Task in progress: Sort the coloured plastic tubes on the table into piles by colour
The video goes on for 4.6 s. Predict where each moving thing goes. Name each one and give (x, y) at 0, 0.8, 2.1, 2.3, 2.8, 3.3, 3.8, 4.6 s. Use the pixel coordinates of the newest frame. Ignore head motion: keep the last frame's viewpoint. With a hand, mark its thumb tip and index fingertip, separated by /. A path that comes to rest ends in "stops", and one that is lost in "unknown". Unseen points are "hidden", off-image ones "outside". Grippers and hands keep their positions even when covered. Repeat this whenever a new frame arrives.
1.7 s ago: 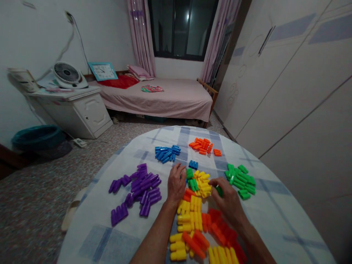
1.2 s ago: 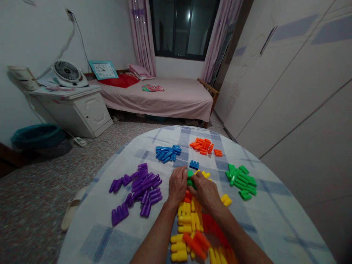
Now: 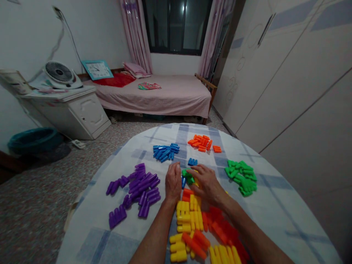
small blue tube block: (183, 183) (183, 183) (183, 183) (183, 182) (181, 170) hidden hidden hidden
blue three-tube block: (193, 162) (193, 162) (193, 162) (193, 162) (193, 162) (195, 163) (176, 143) hidden
left hand: (177, 166)/(181, 163) (178, 165)/(182, 163) (182, 170)/(184, 166) (182, 173)/(182, 168) (183, 172)/(181, 167) (195, 168)/(196, 161) (179, 145)/(177, 139) (183, 196)/(188, 186)
right hand: (195, 182)/(188, 171) (190, 173)/(185, 169) (265, 186)/(263, 179) (264, 184)/(261, 178) (261, 185)/(259, 177) (259, 185)/(259, 177) stops

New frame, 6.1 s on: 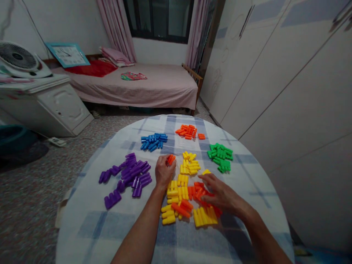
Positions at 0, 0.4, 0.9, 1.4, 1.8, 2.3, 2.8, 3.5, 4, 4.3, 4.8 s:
handful of orange tube blocks: (203, 194) (201, 187) (202, 180) (197, 140) (197, 143) (197, 143) (197, 143) (197, 143) (197, 143) hidden hidden
orange two-tube block: (218, 210) (218, 210) (218, 210) (218, 210) (218, 210) (215, 207) (215, 214) (191, 186) (198, 175) (197, 145) hidden
orange two-tube block: (191, 192) (191, 192) (191, 192) (191, 192) (191, 192) (191, 192) (191, 192) (191, 189) (193, 182) (193, 151) (193, 149)
right hand: (205, 195)/(199, 177) (198, 192)/(194, 178) (200, 180)/(200, 173) (195, 143)/(197, 138) (203, 146)/(203, 141) (216, 207)/(210, 199) (218, 220)/(211, 212) (192, 190)/(190, 189) (198, 177)/(195, 177) (195, 147)/(194, 148) (178, 157)/(176, 152)

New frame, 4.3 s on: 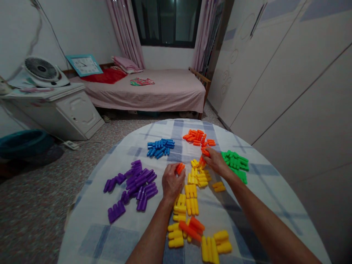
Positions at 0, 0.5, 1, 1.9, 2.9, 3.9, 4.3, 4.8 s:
orange tube block: (180, 169) (179, 167) (209, 148) hidden hidden hidden hidden hidden
long orange tube piece: (192, 229) (192, 229) (192, 229) (192, 229) (207, 154) (205, 153) hidden hidden
yellow two-tube block: (223, 242) (223, 242) (223, 242) (223, 242) (223, 242) (207, 204) (207, 196) hidden
yellow three-tube block: (210, 250) (210, 250) (210, 250) (210, 250) (210, 250) (210, 250) (210, 250) (207, 217)
pile of yellow tube blocks: (199, 175) (199, 175) (199, 175) (199, 175) (199, 175) (199, 175) (195, 180) (196, 184)
left hand: (182, 170)/(181, 164) (182, 170)/(180, 161) (178, 168)/(178, 160) (178, 169)/(181, 164) (178, 169)/(181, 165) (178, 171)/(180, 167) (190, 203)/(183, 175) (199, 209)/(189, 179)
right hand: (204, 155)/(203, 156) (186, 166)/(183, 160) (208, 150)/(206, 143) (198, 168)/(197, 167) (202, 156)/(202, 157) (198, 210)/(201, 185) (215, 184)/(217, 172) (202, 177)/(201, 165)

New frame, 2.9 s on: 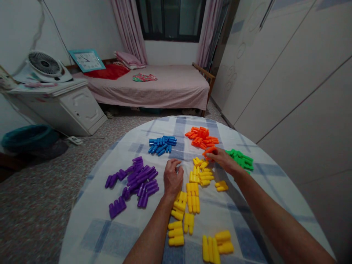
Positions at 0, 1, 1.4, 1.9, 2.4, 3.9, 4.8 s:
yellow two-tube block: (224, 242) (208, 202) (209, 195) hidden hidden hidden hidden
yellow three-tube block: (211, 249) (211, 249) (211, 249) (207, 214) hidden hidden hidden
pile of yellow tube blocks: (201, 172) (201, 172) (197, 179) (198, 182) (197, 176) (195, 179) (195, 179)
pile of green tube blocks: (241, 160) (241, 160) (241, 160) (241, 160) (241, 160) (244, 184) (244, 182)
left hand: (180, 167)/(183, 163) (179, 169)/(182, 165) (192, 202)/(185, 173) (200, 207)/(190, 177) (201, 195)/(189, 168) (249, 169)/(243, 162) (118, 182)/(124, 171)
right hand: (205, 154)/(205, 155) (199, 208)/(203, 183) (218, 183)/(220, 171) (204, 175)/(204, 163) (197, 160)/(194, 153) (242, 164)/(234, 159) (133, 168)/(133, 162)

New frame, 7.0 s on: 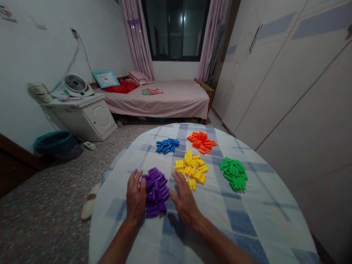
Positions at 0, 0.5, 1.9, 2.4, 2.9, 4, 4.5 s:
pile of purple tube blocks: (155, 192) (152, 191) (152, 191) (152, 191) (152, 191) (158, 183) (152, 184)
left hand: (143, 179)/(144, 170) (187, 176)/(179, 168) (223, 203)/(225, 204) (221, 205)/(226, 203) (220, 201)/(226, 200) (164, 204)/(154, 180) (175, 199)/(175, 184)
right hand: (171, 190)/(173, 173) (236, 160)/(233, 156) (207, 145)/(207, 141) (204, 150)/(202, 149) (238, 173)/(234, 169) (227, 198)/(221, 194) (227, 198)/(220, 193)

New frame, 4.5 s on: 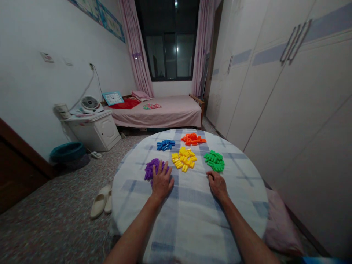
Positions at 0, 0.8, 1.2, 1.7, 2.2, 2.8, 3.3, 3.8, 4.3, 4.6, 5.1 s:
pile of green tube blocks: (215, 161) (215, 161) (215, 161) (215, 161) (215, 161) (216, 165) (216, 170) stops
left hand: (172, 178)/(172, 168) (182, 159)/(179, 155) (186, 171)/(187, 169) (188, 179)/(191, 180) (188, 179)/(191, 180) (188, 178)/(191, 181) (188, 178)/(191, 181) (188, 178)/(191, 181) (187, 178)/(191, 175) stops
right hand: (210, 176)/(206, 175) (210, 176)/(206, 175) (210, 175)/(206, 175) (211, 175)/(207, 174) (218, 154)/(216, 152) (210, 156)/(209, 154) (204, 158)/(203, 155) (194, 180)/(189, 173) (195, 184)/(190, 181) stops

